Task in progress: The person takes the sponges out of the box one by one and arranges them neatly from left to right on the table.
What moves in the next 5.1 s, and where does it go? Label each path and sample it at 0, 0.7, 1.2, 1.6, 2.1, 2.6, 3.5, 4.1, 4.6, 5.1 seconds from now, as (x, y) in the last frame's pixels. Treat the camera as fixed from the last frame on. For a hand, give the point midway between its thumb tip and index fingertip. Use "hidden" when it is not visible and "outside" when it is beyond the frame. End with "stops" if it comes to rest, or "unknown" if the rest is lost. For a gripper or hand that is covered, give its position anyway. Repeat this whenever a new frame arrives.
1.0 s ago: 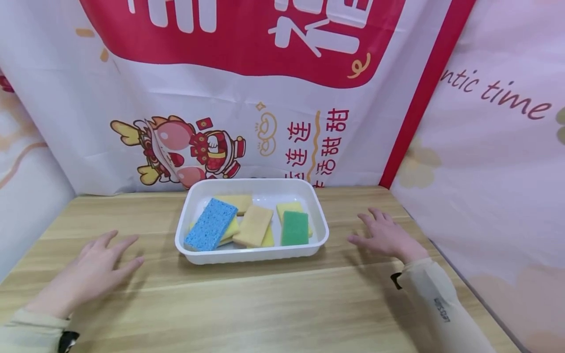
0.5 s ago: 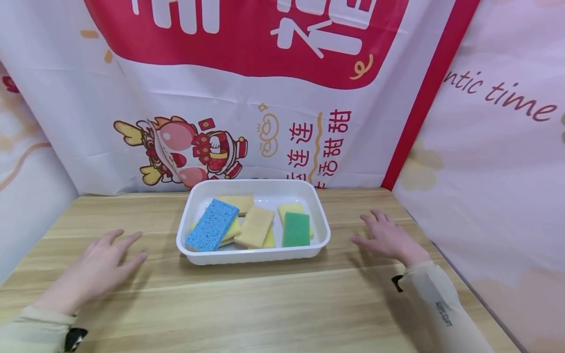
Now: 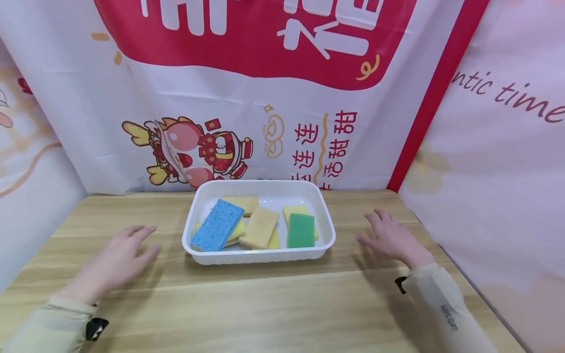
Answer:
left hand: (156, 233) (159, 218) (176, 213) (185, 212) (189, 211) stops
right hand: (356, 226) (351, 222) (350, 219) (347, 218) (342, 219) (337, 219) (319, 216) (307, 213) (298, 216) (292, 214)

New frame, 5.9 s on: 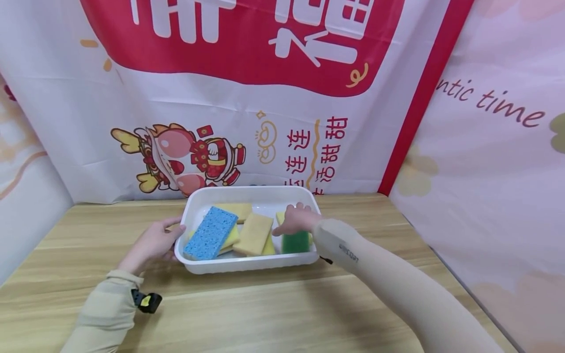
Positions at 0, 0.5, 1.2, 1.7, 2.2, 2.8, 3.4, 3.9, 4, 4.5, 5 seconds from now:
right hand: (277, 222) (278, 227) (277, 234) (278, 235) (278, 238) (278, 234) (277, 236) (278, 237) (278, 237) (278, 237) (280, 232)

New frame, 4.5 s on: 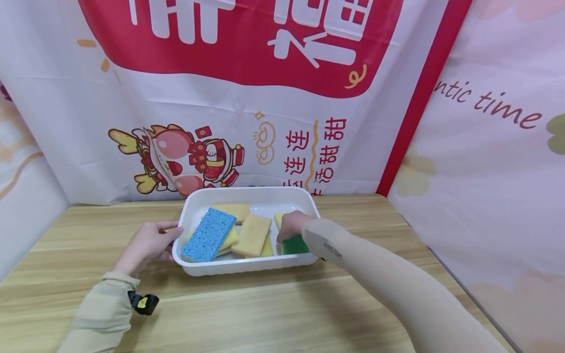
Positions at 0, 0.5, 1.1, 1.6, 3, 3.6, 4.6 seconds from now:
green scouring sponge: (296, 240) (296, 241) (295, 240) (296, 239) (268, 234) (239, 261) (207, 318)
right hand: (277, 238) (279, 234) (279, 235) (280, 234) (254, 218) (226, 243) (190, 291)

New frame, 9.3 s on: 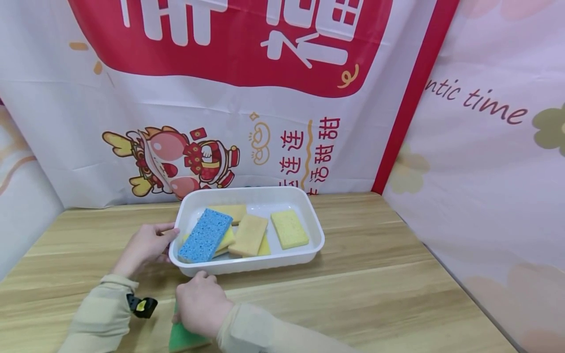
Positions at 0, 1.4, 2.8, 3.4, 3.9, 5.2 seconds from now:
green scouring sponge: (189, 325) (185, 319) (191, 313) stops
right hand: (175, 314) (178, 309) (241, 237) (262, 216) (267, 213) (273, 216)

